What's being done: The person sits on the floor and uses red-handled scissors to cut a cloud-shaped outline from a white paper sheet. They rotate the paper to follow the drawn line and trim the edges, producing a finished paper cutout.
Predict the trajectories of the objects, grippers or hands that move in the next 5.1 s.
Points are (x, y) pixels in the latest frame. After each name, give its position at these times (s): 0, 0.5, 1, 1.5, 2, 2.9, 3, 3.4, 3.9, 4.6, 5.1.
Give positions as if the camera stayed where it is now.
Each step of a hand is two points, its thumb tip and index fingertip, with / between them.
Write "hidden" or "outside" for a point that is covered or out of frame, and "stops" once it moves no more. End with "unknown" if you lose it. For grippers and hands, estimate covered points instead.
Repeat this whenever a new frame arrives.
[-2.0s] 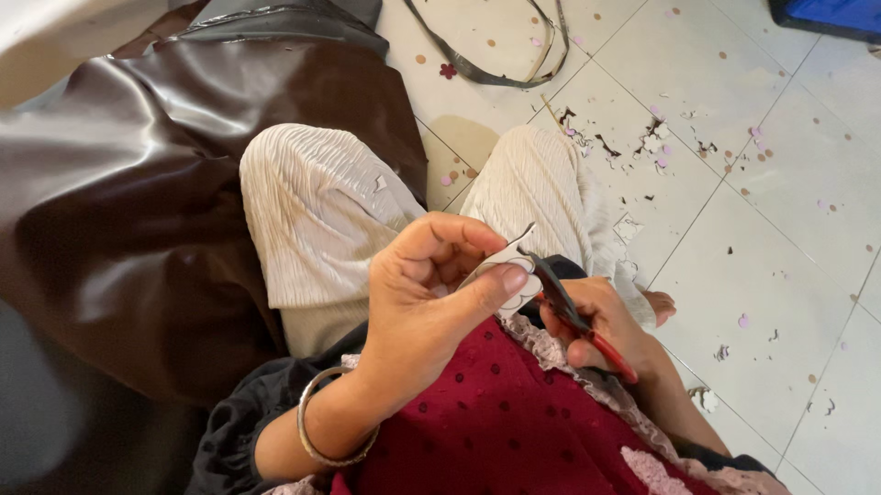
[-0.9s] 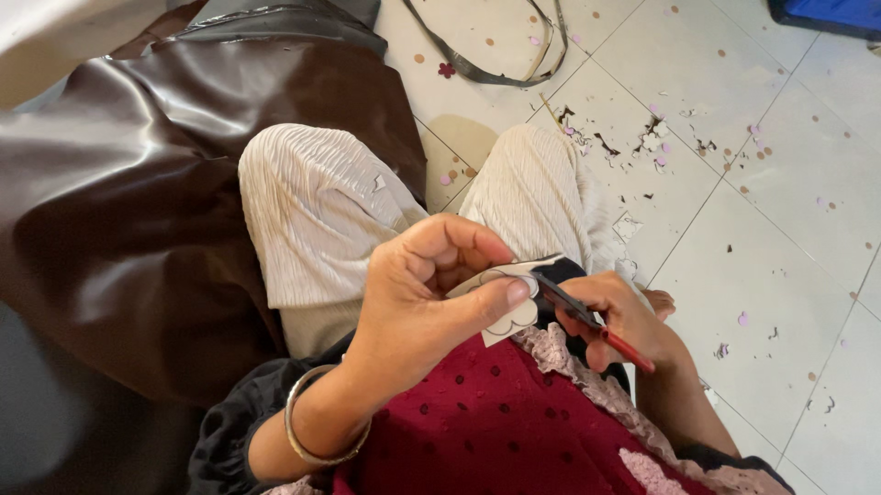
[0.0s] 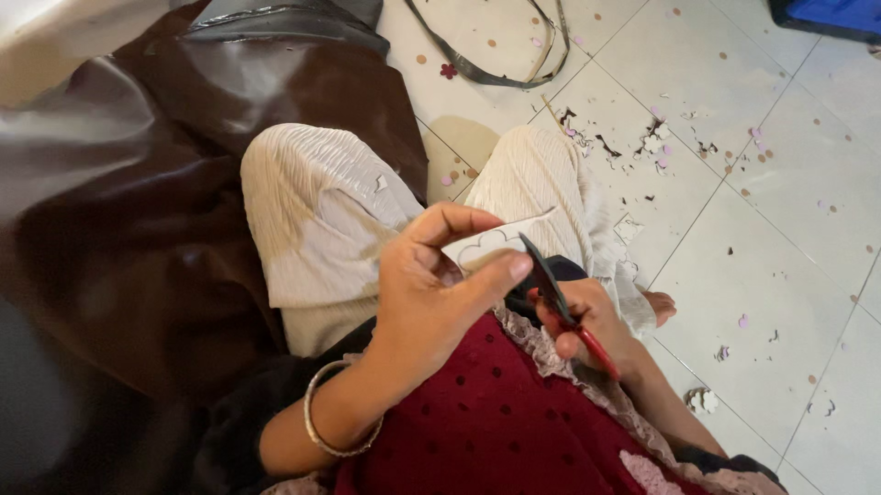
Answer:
red-handled scissors: (562, 308) (562, 315) (572, 312) (594, 312) (600, 310) (608, 311) (605, 311) (599, 306) (584, 305) (575, 315) (561, 314)
white cutout with drawn outline: (493, 250) (489, 252) (491, 250) (492, 264) (491, 259) (497, 261) (496, 260) (500, 258) (501, 245) (517, 280) (522, 283)
left hand: (515, 260)/(500, 229) (512, 266)/(503, 249) (515, 261)/(503, 258) (507, 283)/(483, 287) (502, 272)/(487, 278) (509, 278)/(478, 287) (511, 276)/(475, 286) (512, 273)/(500, 276) (512, 259)/(505, 254) (509, 275)/(511, 248) (514, 277)/(491, 261)
right hand: (568, 350)/(570, 330) (573, 361)/(571, 332) (586, 361)/(579, 328) (608, 373)/(603, 324) (617, 365)/(612, 325) (621, 363)/(610, 321) (618, 360)/(611, 321) (612, 362)/(606, 321) (595, 356)/(568, 319) (604, 355)/(546, 336) (582, 357)/(531, 336)

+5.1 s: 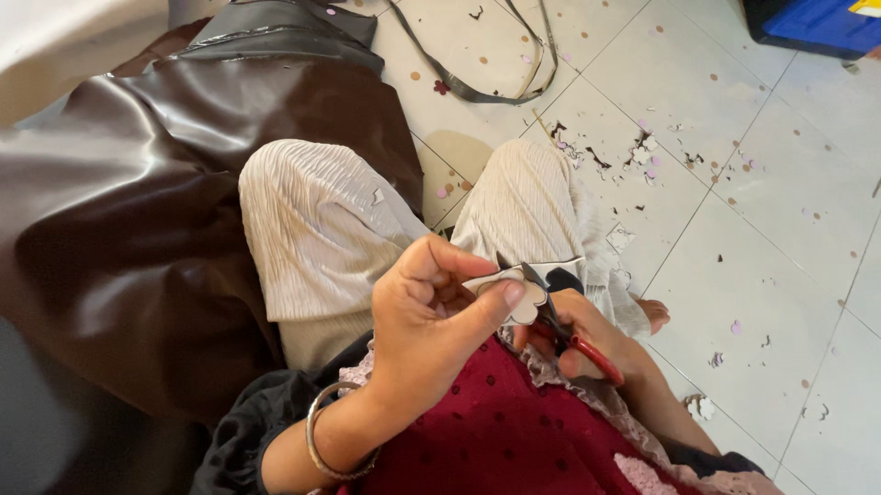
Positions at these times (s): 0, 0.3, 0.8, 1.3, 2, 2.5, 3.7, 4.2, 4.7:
red-handled scissors: (556, 325) (547, 329) (548, 332) (549, 338) (560, 322) (536, 322) (540, 326) (542, 324) (535, 325)
white cutout with drawn outline: (516, 294) (524, 301) (530, 309) (532, 314) (516, 307) (502, 284) stops
left hand: (508, 288)/(485, 272) (513, 293)/(489, 285) (518, 299)/(494, 291) (520, 306)/(498, 288) (520, 313)/(492, 250) (509, 288)/(480, 237) (512, 295)/(488, 241) (514, 291)/(490, 243) (506, 286)/(484, 248)
right hand: (578, 367)/(527, 346) (559, 365)/(524, 344) (534, 357)/(518, 327) (532, 361)/(500, 303) (552, 362)/(534, 331) (562, 362)/(518, 340) (575, 372)/(505, 316) (573, 366)/(510, 336) (579, 371)/(500, 318)

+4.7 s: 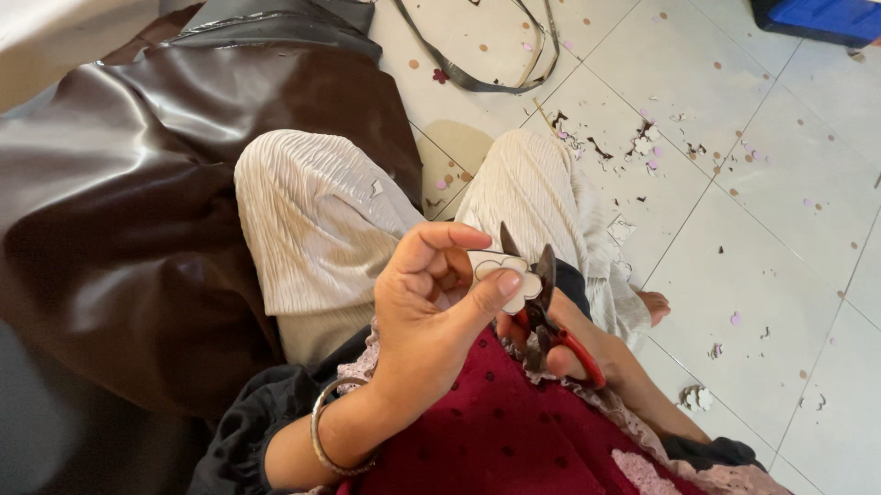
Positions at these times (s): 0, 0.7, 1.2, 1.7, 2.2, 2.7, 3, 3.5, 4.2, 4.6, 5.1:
red-handled scissors: (534, 316) (538, 319) (569, 246) (570, 232) (575, 227) (574, 237) (536, 261) (527, 283) (522, 290) stops
white cutout with drawn outline: (504, 278) (519, 282) (513, 266) (504, 260) (496, 245) (479, 240) (476, 234) (488, 244) stops
left hand: (506, 277)/(484, 240) (523, 283)/(491, 262) (506, 261)/(476, 253) (489, 241)/(493, 248) (481, 242)/(471, 238) (490, 258)/(489, 244) (484, 242)/(483, 236) (496, 256)/(492, 255) (495, 257)/(486, 266) (496, 256)/(483, 257) (496, 256)/(486, 257)
right hand: (578, 362)/(499, 309) (567, 360)/(497, 302) (570, 309)/(527, 256) (532, 262)/(532, 257) (537, 257)/(535, 248) (533, 260)/(528, 255) (552, 322)/(503, 262) (550, 335)/(513, 311) (569, 342)/(497, 313) (551, 347)/(494, 301) (545, 349)/(496, 308)

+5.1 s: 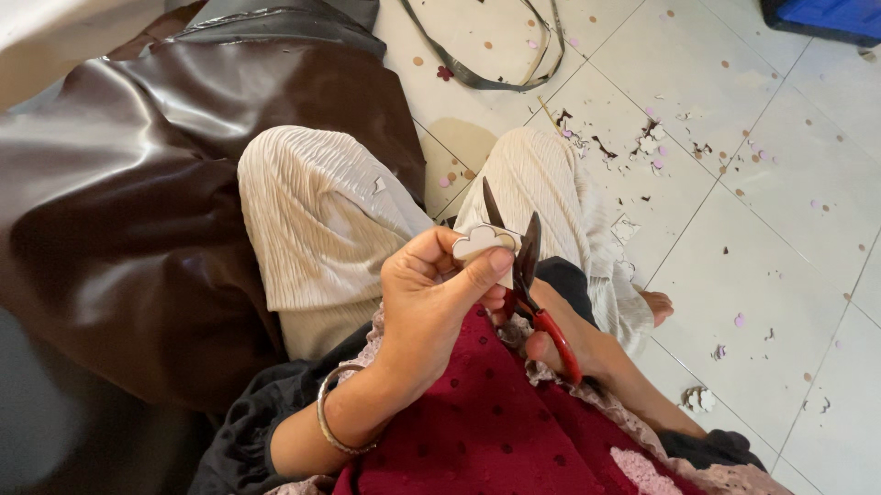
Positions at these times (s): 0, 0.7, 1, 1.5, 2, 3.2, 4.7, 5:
red-handled scissors: (520, 294) (517, 294) (523, 297) (528, 304) (531, 309) (551, 305) stops
white cutout with drawn outline: (486, 247) (481, 250) (489, 255) (491, 259) (491, 263) (489, 281) stops
left hand: (499, 255)/(488, 256) (493, 255)/(481, 253) (499, 257)/(481, 250) (502, 264)/(487, 262) (502, 270)/(483, 262) (503, 288)/(495, 287) (504, 279)/(492, 291) (501, 279)/(493, 291)
right hand: (547, 349)/(498, 307) (542, 348)/(496, 310) (555, 348)/(501, 315) (560, 354)/(505, 317) (566, 353)/(513, 319) (596, 349)/(555, 319) (588, 350)/(551, 320) (597, 358)/(555, 321)

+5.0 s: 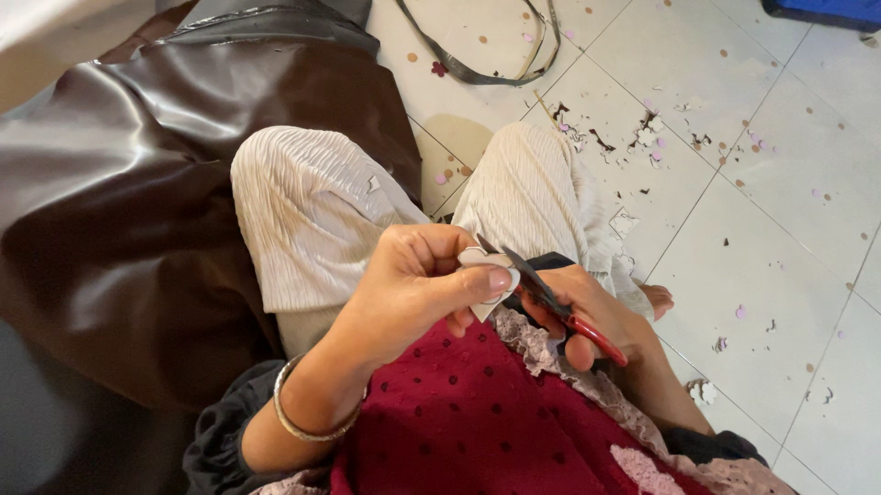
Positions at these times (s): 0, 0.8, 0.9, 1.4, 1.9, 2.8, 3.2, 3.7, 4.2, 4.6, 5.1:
red-handled scissors: (549, 300) (544, 292) (545, 296) (542, 289) (537, 292) (531, 293) (529, 293) (535, 299) (541, 298) (538, 289) (531, 283)
white cutout with drawn outline: (489, 272) (493, 259) (495, 264) (494, 262) (502, 254) (495, 254) (494, 253) (493, 258) (488, 266) (485, 256) (476, 247)
left hand: (503, 274)/(494, 286) (494, 248)/(490, 260) (497, 257)/(486, 272) (497, 249)/(485, 272) (501, 249)/(499, 256) (503, 254)/(499, 254) (500, 253)/(498, 253) (502, 260)/(497, 257) (500, 266)/(484, 277) (494, 260)/(484, 267) (489, 247)/(474, 267)
right hand: (600, 351)/(557, 316) (578, 347)/(528, 309) (577, 353)/(525, 311) (581, 343)/(551, 310) (574, 339)/(527, 313) (575, 344)/(509, 316) (575, 340)/(506, 309) (579, 340)/(530, 328) (595, 348)/(558, 332) (583, 339)/(541, 321) (566, 334)/(524, 314)

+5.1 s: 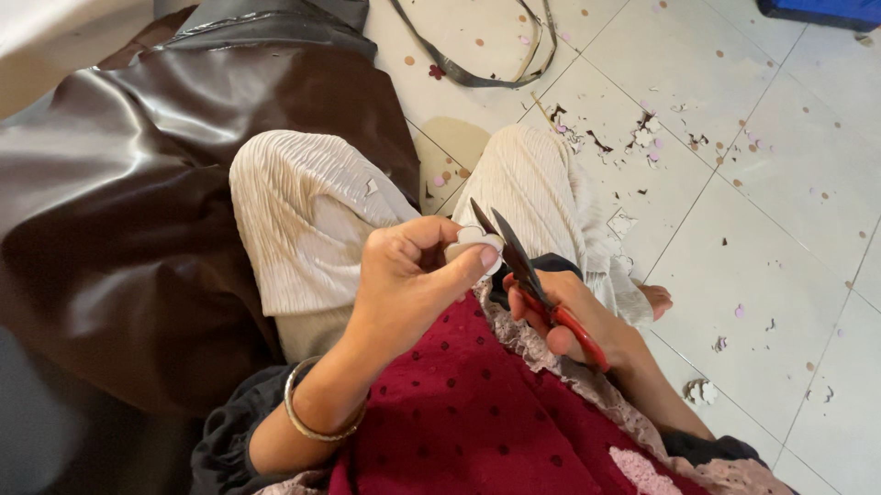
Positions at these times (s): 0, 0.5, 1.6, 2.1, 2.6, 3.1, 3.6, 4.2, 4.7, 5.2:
red-handled scissors: (530, 285) (530, 284) (628, 220) (595, 233) (545, 273) (538, 286) (538, 289) (539, 295) (541, 297) (557, 302)
white cutout with drawn outline: (475, 249) (475, 246) (545, 222) (515, 235) (460, 210) (464, 211) (470, 220) (474, 223) (471, 228) (472, 235)
right hand: (566, 335)/(524, 316) (567, 337)/(540, 323) (559, 240)/(575, 231) (526, 258)/(543, 250) (532, 313)/(529, 300) (527, 332)/(535, 315) (536, 336)/(537, 319) (542, 347)/(532, 324) (539, 346)/(541, 321) (558, 349)/(572, 327)

